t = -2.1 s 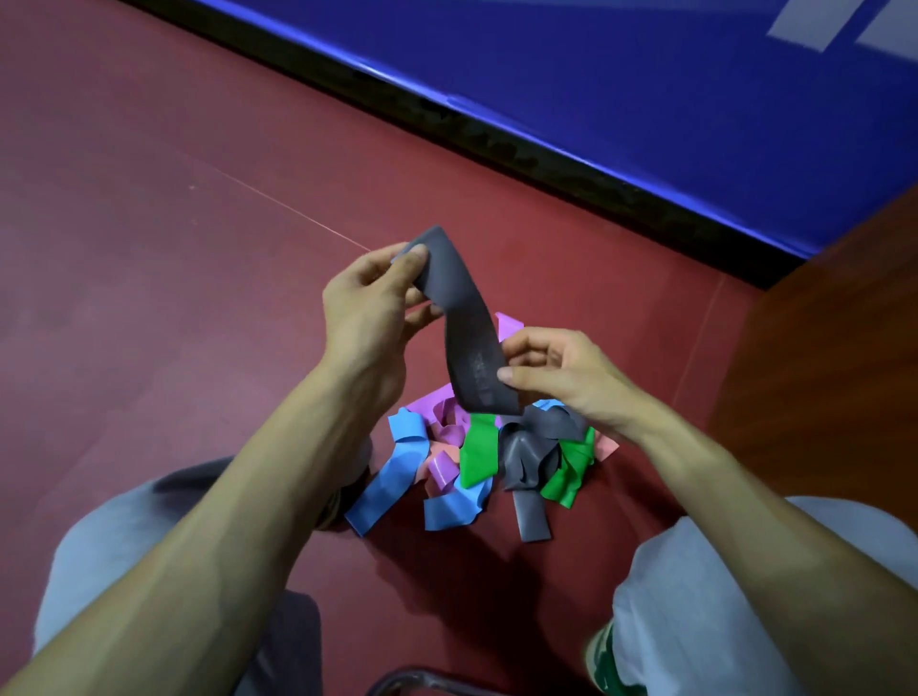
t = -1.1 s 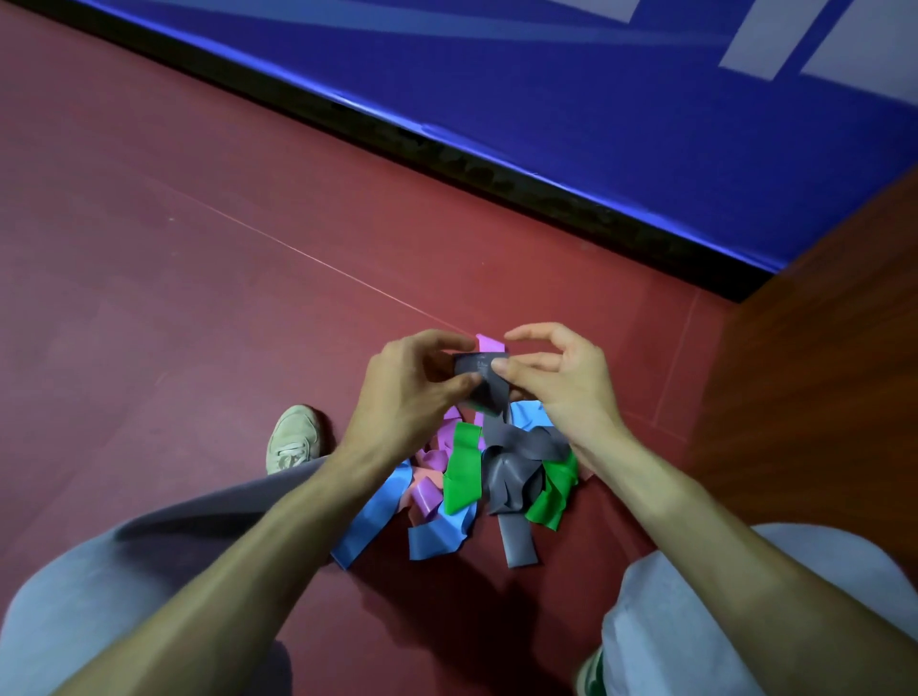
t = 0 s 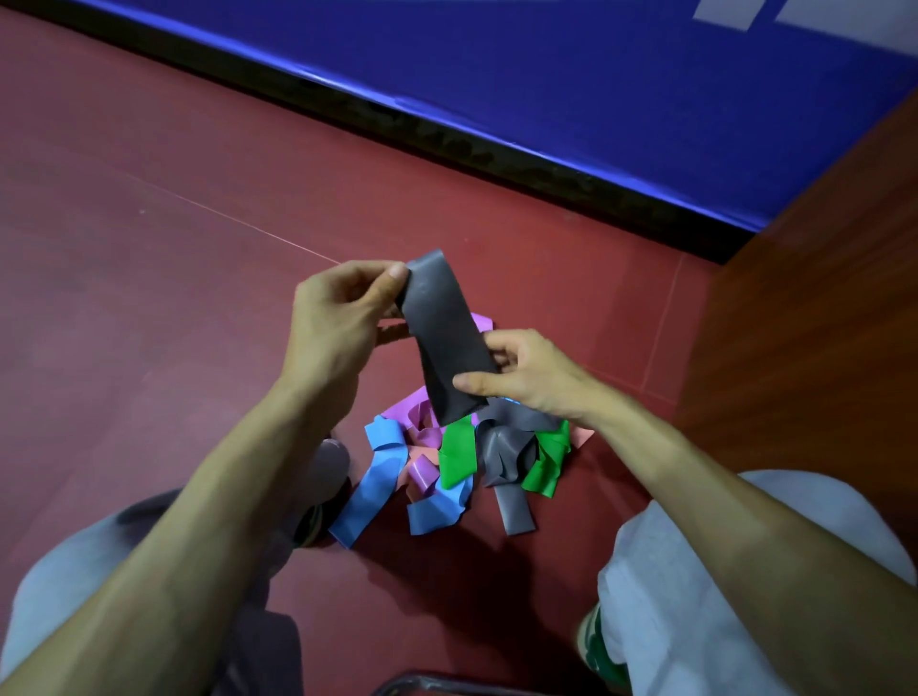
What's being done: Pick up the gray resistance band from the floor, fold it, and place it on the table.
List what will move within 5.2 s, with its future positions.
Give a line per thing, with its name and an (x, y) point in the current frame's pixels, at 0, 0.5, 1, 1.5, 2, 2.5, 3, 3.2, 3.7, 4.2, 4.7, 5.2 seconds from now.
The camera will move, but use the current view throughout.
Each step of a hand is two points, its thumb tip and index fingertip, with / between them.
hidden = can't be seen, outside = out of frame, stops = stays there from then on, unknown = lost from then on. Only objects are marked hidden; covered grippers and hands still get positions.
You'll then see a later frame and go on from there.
gray resistance band: (448, 336) (433, 312) (434, 307) (442, 317) (555, 428) hidden hidden hidden hidden hidden hidden hidden
left hand: (401, 268)/(415, 276) (365, 257)/(375, 243) (389, 265)/(401, 238) (398, 268)/(410, 247) (529, 336)/(550, 216) unknown
right hand: (454, 382)/(465, 372) (473, 344)/(471, 326) (477, 346)/(486, 342) (478, 359)/(479, 345) (570, 336)/(572, 287) unknown

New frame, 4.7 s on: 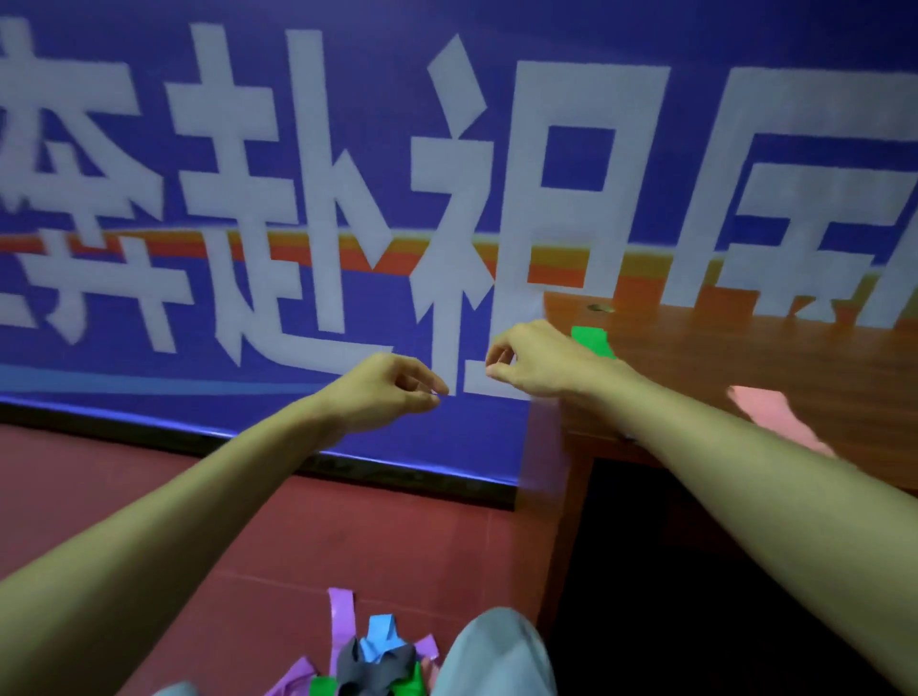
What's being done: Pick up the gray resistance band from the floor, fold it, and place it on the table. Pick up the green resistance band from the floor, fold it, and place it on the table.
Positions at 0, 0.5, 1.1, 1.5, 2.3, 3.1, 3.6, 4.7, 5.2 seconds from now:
green resistance band: (323, 687) (323, 687) (323, 687) (323, 687) outside (335, 554) (325, 538) (336, 560) (329, 552)
left hand: (436, 403)/(447, 398) (292, 498)/(302, 499) (277, 684)/outside outside outside (279, 576)/(280, 559) (305, 531)/(317, 540) (318, 557)/(321, 553) (300, 533)/(313, 520)
right hand: (487, 368)/(489, 374) (336, 508)/(343, 514) (337, 657)/(329, 668) outside outside (346, 541)/(340, 528) (336, 531)/(328, 519) (347, 529)/(354, 523) (331, 545)/(328, 515)

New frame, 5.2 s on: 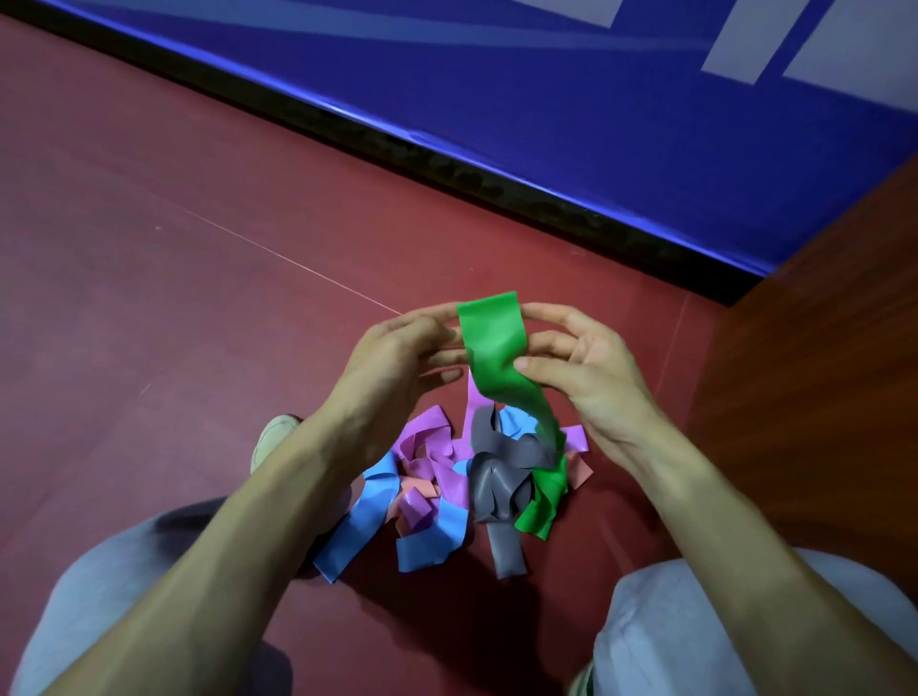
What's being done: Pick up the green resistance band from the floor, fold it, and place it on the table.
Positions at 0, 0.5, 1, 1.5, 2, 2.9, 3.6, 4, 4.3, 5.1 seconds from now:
green resistance band: (502, 366) (470, 392) (532, 342) (539, 338) (486, 366) (494, 385) (469, 356) (442, 354) (442, 357) (433, 347)
left hand: (460, 339)/(481, 312) (474, 337)/(482, 334) (502, 400)/(503, 391) (489, 361)/(498, 352) (472, 354)/(490, 341) (490, 343)/(491, 334) (455, 309)/(465, 271) (412, 276)/(417, 272) (416, 287)/(407, 260) (433, 305)/(430, 271)
right hand: (511, 366)/(511, 311) (494, 349)/(494, 350) (552, 294)/(554, 292) (635, 280)/(619, 270) (555, 390)/(535, 370) (504, 353)/(506, 333) (475, 399)/(470, 391) (466, 386)/(481, 392) (468, 389)/(467, 390) (460, 405)/(443, 373)

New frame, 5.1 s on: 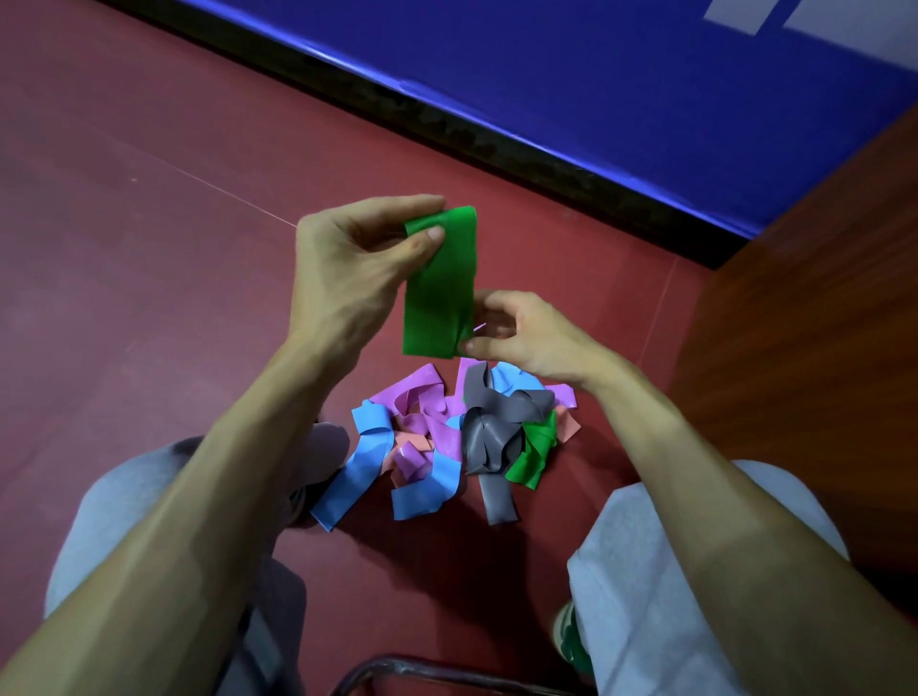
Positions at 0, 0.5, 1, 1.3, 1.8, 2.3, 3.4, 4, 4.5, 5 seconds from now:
green resistance band: (439, 284) (444, 282) (460, 302) (553, 334) hidden hidden hidden hidden hidden hidden
left hand: (442, 236)/(440, 201) (443, 231)/(444, 197) (479, 251)/(482, 185) (635, 181)/outside unknown
right hand: (462, 346)/(446, 315) (453, 350)/(439, 328) (524, 286)/(506, 251) (692, 157)/(672, 134) unknown

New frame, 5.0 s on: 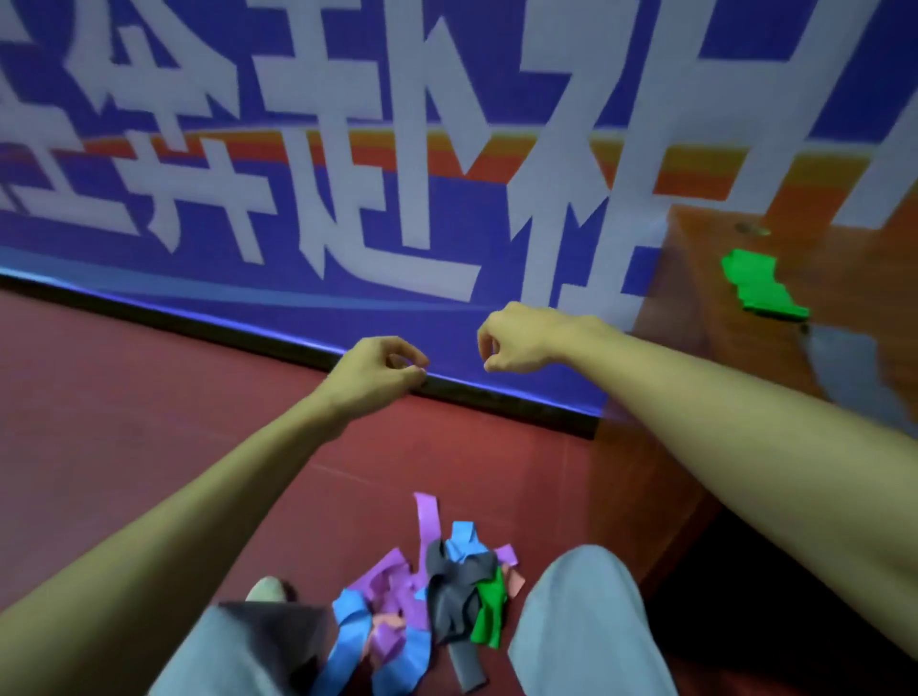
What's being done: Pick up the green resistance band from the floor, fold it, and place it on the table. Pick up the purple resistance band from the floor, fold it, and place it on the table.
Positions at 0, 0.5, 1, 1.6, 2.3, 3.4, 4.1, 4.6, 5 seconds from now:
purple resistance band: (406, 596) (406, 596) (406, 596) (401, 596) (420, 528) (412, 469) (427, 473) stops
left hand: (420, 378)/(429, 373) (380, 526)/(387, 522) (382, 591)/(386, 592) (371, 603)/(381, 601) (392, 516)/(399, 509) (398, 446)/(387, 437) (413, 460)/(412, 456) (417, 465)/(417, 451) (420, 458)/(418, 450)
right hand: (489, 364)/(487, 362) (434, 508)/(435, 510) (422, 596)/(420, 595) (413, 614)/(414, 607) (415, 505)/(418, 493) (419, 486)/(425, 486) (430, 467)/(429, 457) (426, 470)/(427, 458) (432, 461)/(432, 451)

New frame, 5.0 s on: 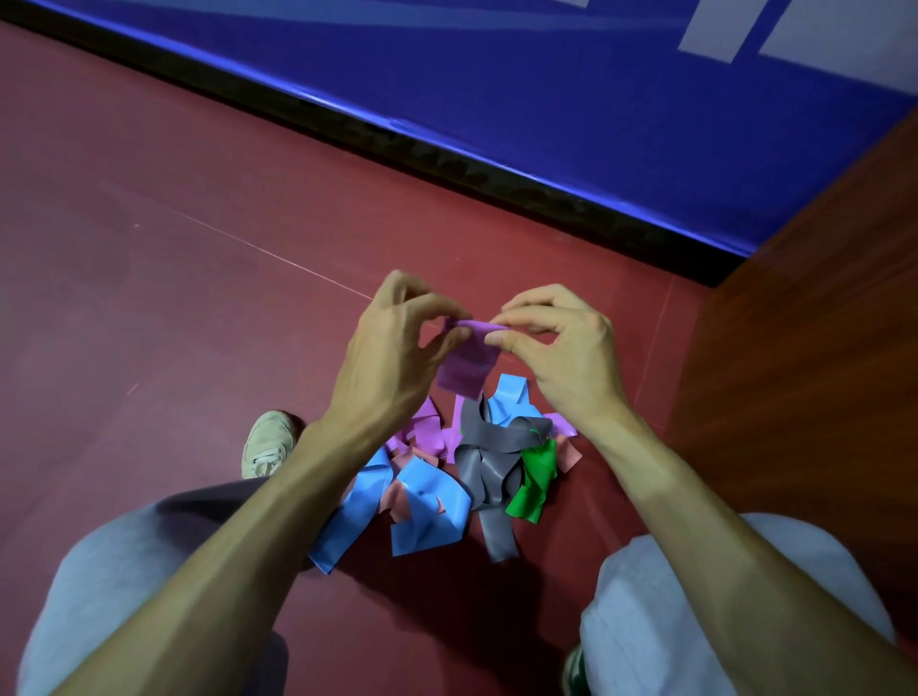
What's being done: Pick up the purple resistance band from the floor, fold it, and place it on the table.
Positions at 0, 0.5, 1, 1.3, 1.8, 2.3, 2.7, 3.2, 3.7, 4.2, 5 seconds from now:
purple resistance band: (469, 356) (452, 364) (424, 309) (441, 309) (439, 317) (434, 315) (436, 318) (584, 429) hidden hidden hidden
left hand: (464, 324)/(462, 307) (458, 312)/(463, 303) (377, 249)/(385, 245) (401, 249)/(410, 242) (394, 231)/(412, 276) (378, 244)/(400, 244) (402, 252)/(401, 237) (594, 189)/(621, 146) unknown
right hand: (486, 331)/(488, 314) (476, 341)/(479, 318) (452, 372)/(458, 378) (462, 372)/(465, 364) (455, 373)/(480, 376) (460, 373)/(489, 374) (456, 374)/(500, 383) (698, 207)/(667, 179) unknown

